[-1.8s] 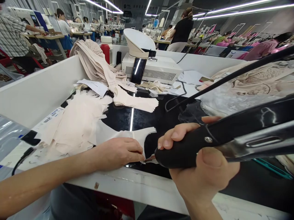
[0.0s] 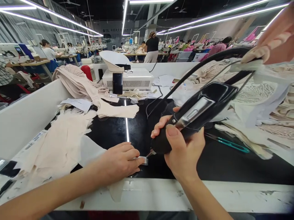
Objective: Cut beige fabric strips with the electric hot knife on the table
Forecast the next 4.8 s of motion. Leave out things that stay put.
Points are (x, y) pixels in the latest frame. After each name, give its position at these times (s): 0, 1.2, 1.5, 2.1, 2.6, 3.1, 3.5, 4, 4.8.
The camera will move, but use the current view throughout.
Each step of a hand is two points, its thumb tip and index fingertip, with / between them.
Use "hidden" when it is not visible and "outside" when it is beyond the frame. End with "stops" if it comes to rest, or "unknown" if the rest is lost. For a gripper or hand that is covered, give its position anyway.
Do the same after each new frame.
black electric hot knife: (193, 116) (191, 116) (194, 123) (198, 123) (195, 117) (180, 116) (182, 118) (180, 124) (192, 133)
left hand: (140, 168)/(144, 161) (138, 167)/(142, 159) (138, 166)/(142, 158) (131, 164)/(135, 163) (129, 165)/(133, 164) (129, 164)/(133, 164) (129, 165)/(133, 164) (130, 164)/(134, 164) (117, 163)/(129, 161)
right hand: (165, 123)/(174, 116) (165, 123)/(174, 117) (164, 128)/(174, 116) (165, 129)/(176, 117) (163, 123)/(176, 111) (154, 122)/(166, 112) (157, 123)/(170, 113) (153, 129)/(165, 117) (161, 134)/(178, 122)

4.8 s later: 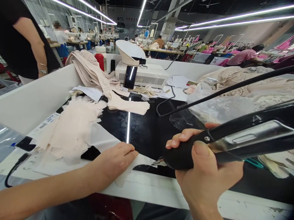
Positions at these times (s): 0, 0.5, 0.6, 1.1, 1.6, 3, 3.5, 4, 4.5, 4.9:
black electric hot knife: (230, 139) (232, 151) (231, 152) (221, 157) (216, 136) (209, 139) (191, 124) (184, 118) (182, 114) (183, 118)
translucent off-white fabric piece: (113, 144) (113, 142) (113, 142) (113, 143) (118, 140) (117, 137) (117, 136) (117, 136) (116, 136) (114, 135)
left hand: (125, 155)/(136, 156) (125, 155)/(132, 158) (126, 157)/(132, 159) (137, 190)/(141, 162) (130, 183)/(139, 161) (128, 180)/(135, 159) (129, 181)/(136, 158) (129, 182)/(135, 159) (127, 181)/(134, 161) (128, 177)/(136, 158)
right hand: (190, 135)/(209, 126) (190, 143)/(210, 133) (188, 144)/(209, 134) (183, 148)/(202, 135) (178, 133)/(196, 122) (173, 134)/(188, 124) (162, 121)/(178, 113) (157, 118)/(171, 110) (155, 114)/(169, 107) (154, 119)/(169, 111)

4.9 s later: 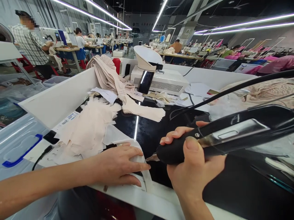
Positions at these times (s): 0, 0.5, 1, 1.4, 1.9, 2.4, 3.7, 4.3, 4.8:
black electric hot knife: (220, 136) (218, 133) (212, 128) (256, 143) (274, 161) (269, 162) (260, 153) (238, 142) (233, 141)
translucent off-white fabric piece: (129, 141) (129, 141) (128, 141) (137, 150) (139, 156) (136, 153) (138, 149) (140, 149) (137, 151)
left hand: (143, 188)/(150, 168) (140, 187)/(146, 170) (139, 179)/(145, 167) (125, 151)/(131, 153) (133, 161)/(131, 163) (154, 179)/(155, 182) (149, 172)/(156, 172) (149, 172)/(157, 173) (149, 181)/(158, 176)
right hand: (182, 131)/(199, 124) (183, 129)/(199, 121) (181, 125)/(196, 119) (211, 135)/(224, 124) (221, 151)/(235, 139) (220, 152)/(235, 140) (215, 145)/(231, 134) (199, 136)/(217, 127) (195, 135)/(211, 127)

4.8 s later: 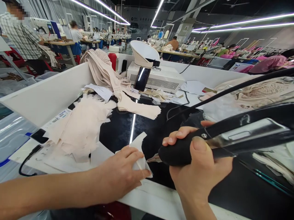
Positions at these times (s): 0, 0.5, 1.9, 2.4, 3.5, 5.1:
black electric hot knife: (225, 138) (239, 150) (226, 140) (227, 144) (209, 128) outside
translucent off-white fabric piece: (131, 149) (136, 157) (130, 175) (130, 177) (127, 178) (163, 161)
left hand: (142, 177)/(151, 173) (142, 180)/(147, 171) (137, 156)/(145, 156) (135, 165)/(142, 161) (134, 170)/(140, 163) (141, 130)/(137, 130)
right hand: (187, 132)/(204, 124) (198, 145)/(212, 134) (187, 135)/(204, 125) (189, 139)/(205, 127) (173, 125)/(190, 116) (145, 132)/(135, 145)

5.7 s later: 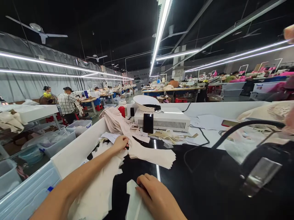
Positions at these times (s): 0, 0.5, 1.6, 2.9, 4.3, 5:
black electric hot knife: (264, 168) (264, 168) (264, 168) outside (213, 159) (203, 161)
translucent off-white fabric piece: (136, 205) (133, 199) outside outside (148, 210) (151, 211)
beige fabric strip: (152, 155) (151, 156) (148, 178) outside outside outside
left hand: (132, 139)/(130, 139) (133, 139)/(132, 139) (151, 158)/(151, 160) (165, 192)/(171, 196) (159, 199)/(168, 205) (158, 198)/(169, 198)
right hand: (141, 186)/(140, 190) (139, 194)/(138, 196) (152, 173)/(150, 170) (258, 184)/(261, 171) (180, 155)/(187, 150) (177, 158)/(185, 152)

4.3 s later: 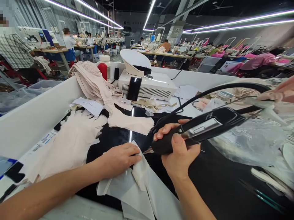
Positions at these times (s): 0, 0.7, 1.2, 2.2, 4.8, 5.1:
black electric hot knife: (198, 130) (184, 130) (184, 130) (183, 128) hidden hidden
translucent off-white fabric piece: (124, 188) (126, 189) (125, 190) (123, 191) (103, 150) (103, 150)
beige fabric strip: (131, 123) (131, 123) (131, 123) (131, 123) (130, 123) (133, 129)
left hand: (134, 158)/(140, 160) (133, 157)/(142, 156) (132, 157)/(141, 156) (132, 156)/(141, 157) (125, 122)/(123, 119) (110, 107)/(111, 108)
right hand: (172, 130)/(179, 124) (166, 132)/(175, 124) (166, 132)/(175, 124) (164, 128)/(173, 124) unknown

